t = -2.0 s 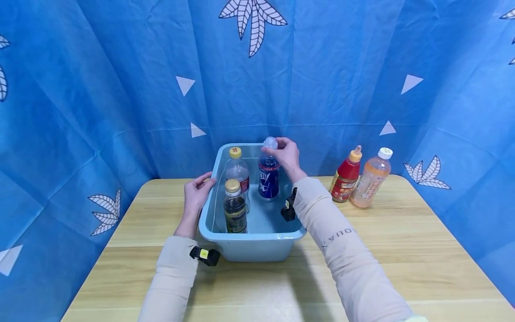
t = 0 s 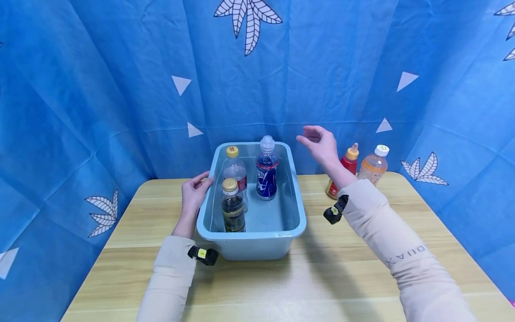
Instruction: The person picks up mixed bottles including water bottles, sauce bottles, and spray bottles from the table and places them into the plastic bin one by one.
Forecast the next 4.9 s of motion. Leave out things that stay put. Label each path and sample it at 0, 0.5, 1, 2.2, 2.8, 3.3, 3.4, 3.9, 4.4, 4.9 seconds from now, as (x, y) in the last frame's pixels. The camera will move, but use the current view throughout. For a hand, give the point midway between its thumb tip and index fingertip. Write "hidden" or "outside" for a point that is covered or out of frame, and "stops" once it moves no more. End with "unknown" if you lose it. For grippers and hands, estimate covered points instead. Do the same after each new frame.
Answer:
right hand: (298, 132) (312, 140) (328, 150) (372, 155) (383, 148) (383, 147) (382, 147) (377, 149) (378, 149) (382, 150)

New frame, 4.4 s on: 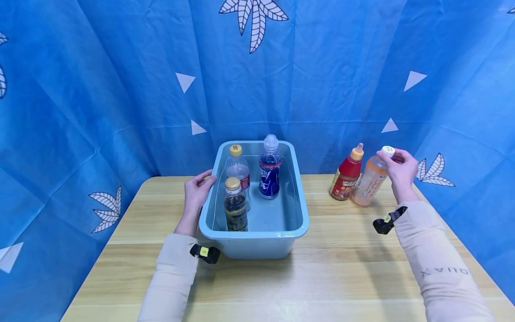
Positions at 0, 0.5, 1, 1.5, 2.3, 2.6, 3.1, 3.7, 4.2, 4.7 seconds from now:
orange drink bottle with white cap: (372, 178) (374, 179) (374, 182) (370, 185) (359, 180) (356, 175) (349, 162) (332, 147) (315, 142) (300, 144)
right hand: (384, 149) (388, 151) (389, 153) (386, 155) (374, 150) (371, 144) (364, 128) (346, 109) (327, 103) (309, 104)

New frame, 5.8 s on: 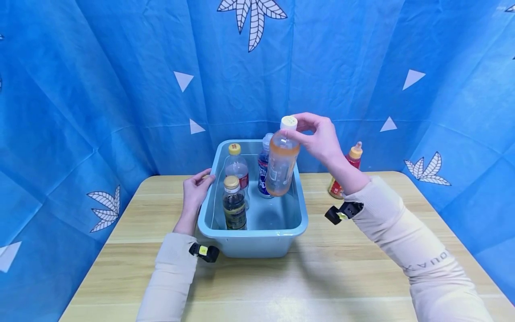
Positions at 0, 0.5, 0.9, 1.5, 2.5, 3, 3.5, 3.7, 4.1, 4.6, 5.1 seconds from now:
orange drink bottle with white cap: (282, 160) (280, 170) (278, 175) (274, 182) (271, 188) stops
right hand: (283, 125) (279, 139) (276, 147) (271, 157) (268, 163) (267, 163) (268, 161) (269, 161) (272, 161) (287, 162) (305, 165)

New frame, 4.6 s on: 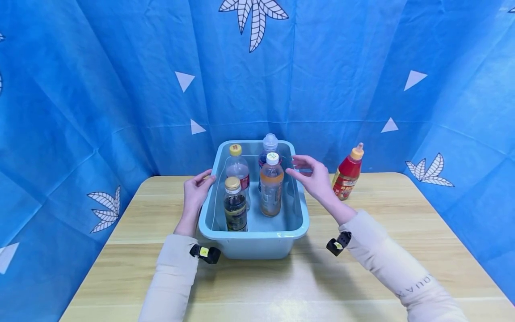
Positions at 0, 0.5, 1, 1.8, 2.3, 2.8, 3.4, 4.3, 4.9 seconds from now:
right hand: (288, 163) (306, 166) (324, 167) (351, 158) (357, 152) (357, 151) (354, 153) (355, 152) (354, 148)

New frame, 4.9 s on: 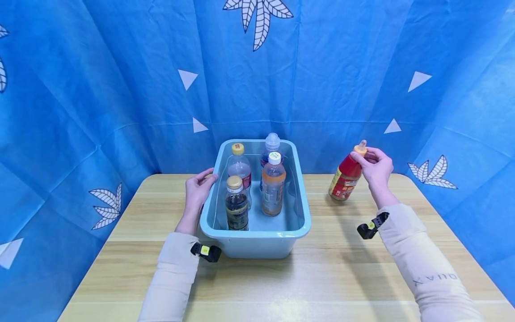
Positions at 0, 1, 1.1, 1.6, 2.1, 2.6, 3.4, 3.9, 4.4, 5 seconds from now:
red sauce squeeze bottle: (347, 174) (341, 171) (340, 171) (340, 163) (332, 155) (321, 156) (291, 169) (282, 183) (279, 194) (274, 202)
right hand: (357, 149) (352, 142) (352, 141) (353, 131) (351, 122) (334, 121) (302, 134) (289, 149) (283, 163) (277, 173)

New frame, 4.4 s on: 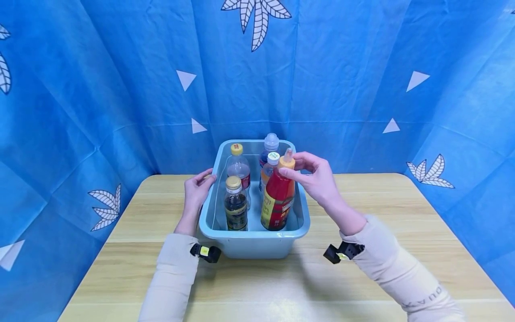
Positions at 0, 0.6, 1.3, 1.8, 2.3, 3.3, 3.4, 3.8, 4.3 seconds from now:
red sauce squeeze bottle: (278, 196) (274, 202) (271, 206) (272, 207) (271, 209) (272, 211) (272, 210) (272, 211) hidden
right hand: (282, 164) (276, 174) (270, 181) (269, 185) (267, 187) (267, 192) stops

